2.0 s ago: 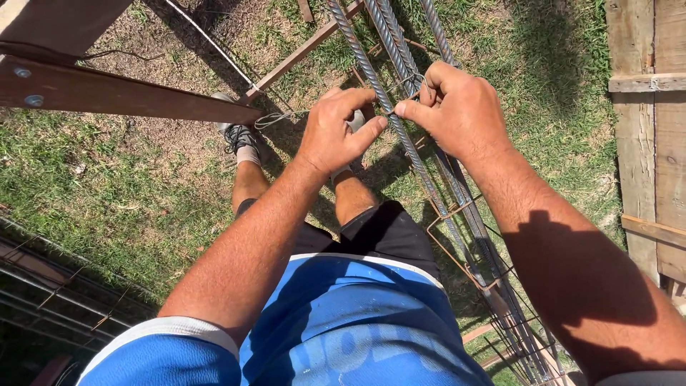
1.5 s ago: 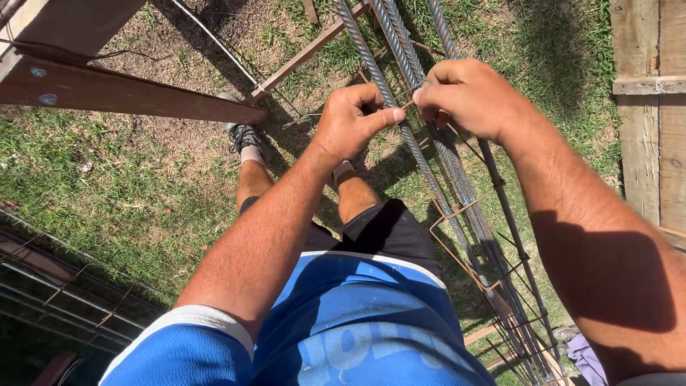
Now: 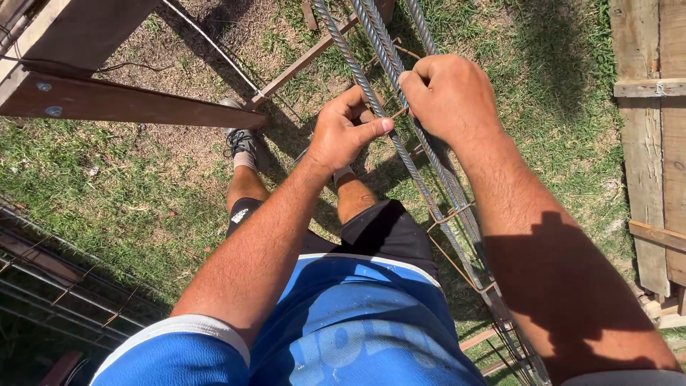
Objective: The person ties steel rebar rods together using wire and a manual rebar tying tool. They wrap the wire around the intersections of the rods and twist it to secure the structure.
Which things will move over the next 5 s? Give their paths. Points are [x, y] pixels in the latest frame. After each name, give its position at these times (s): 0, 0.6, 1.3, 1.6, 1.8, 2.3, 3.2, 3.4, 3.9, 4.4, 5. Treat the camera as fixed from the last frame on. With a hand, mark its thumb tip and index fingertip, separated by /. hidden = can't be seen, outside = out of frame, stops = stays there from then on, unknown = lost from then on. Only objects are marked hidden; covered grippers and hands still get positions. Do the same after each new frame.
thin steel tie wire: [309, 147] [298, 137] [291, 132] [304, 139] [307, 135] [301, 142] [291, 155] [286, 151] [265, 130] [264, 156] [262, 156]
rusty rectangular rebar stirrup: [399, 101] [395, 102] [401, 100] [408, 97] [411, 95] [411, 103] [420, 101] stops
left hand: [394, 125]/[379, 114] [395, 130]/[370, 123] [364, 120]/[367, 115] [392, 142]/[367, 128] [393, 134]/[366, 128] [391, 135]/[356, 123] [392, 124]/[364, 128] [390, 125]/[358, 126] [375, 123]/[358, 123] [360, 122]/[360, 123] [367, 126]/[361, 122]
right hand: [410, 76]/[423, 99] [406, 94]/[415, 91] [416, 88]/[423, 89] [439, 74]/[441, 78] [437, 80]/[438, 85] [435, 76]/[433, 91] [387, 154]/[383, 189] [377, 162]/[370, 189] [361, 161]/[360, 183] [356, 154]/[373, 134] [361, 153]/[367, 124]

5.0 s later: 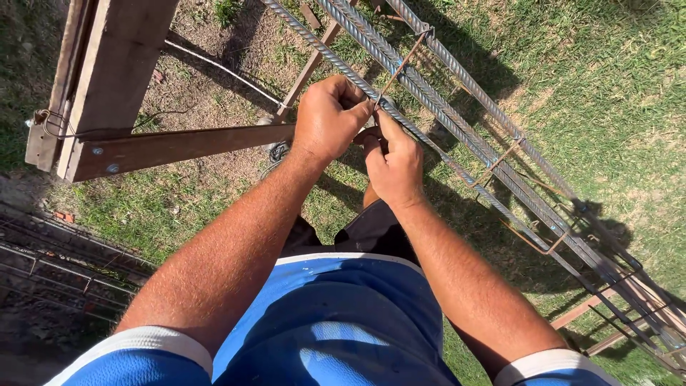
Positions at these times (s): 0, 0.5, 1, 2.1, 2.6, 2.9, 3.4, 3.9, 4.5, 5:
thin steel tie wire: [277, 163] [271, 162] [264, 160] [378, 106] [382, 119] [377, 112] [376, 120] [368, 123] [318, 122] [343, 101]
left hand: [368, 106]/[363, 105] [377, 98]/[361, 109] [378, 89]/[353, 113] [376, 88]/[348, 112] [376, 89]/[349, 112] [378, 90]/[356, 111] [377, 90]/[356, 109] [372, 96]/[356, 107] [331, 87]/[326, 99] [372, 51]/[377, 55]
right hand: [369, 135]/[367, 105] [368, 128]/[360, 124] [365, 111]/[359, 111] [405, 119]/[387, 97] [419, 126]/[389, 104] [429, 122]/[387, 98] [399, 104]/[383, 114] [370, 91]/[365, 103] [360, 106]/[348, 118] [354, 112]/[349, 110]

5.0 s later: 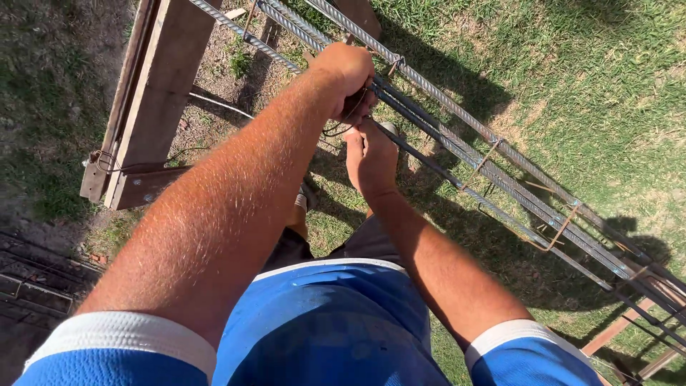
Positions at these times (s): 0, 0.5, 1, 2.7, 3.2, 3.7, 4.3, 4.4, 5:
thin steel tie wire: [342, 122] [359, 158] [372, 185] hidden hidden hidden [398, 192] [402, 187] [360, 285]
long-handled steel tying pincers: hidden hidden hidden outside outside outside [430, 233] [437, 224] [384, 250]
left hand: [361, 78]/[365, 80] [410, 101]/[396, 106] [388, 185]/[387, 185] unknown
right hand: [353, 132]/[348, 131] [347, 136]/[349, 149] [310, 128]/[337, 111] outside unknown

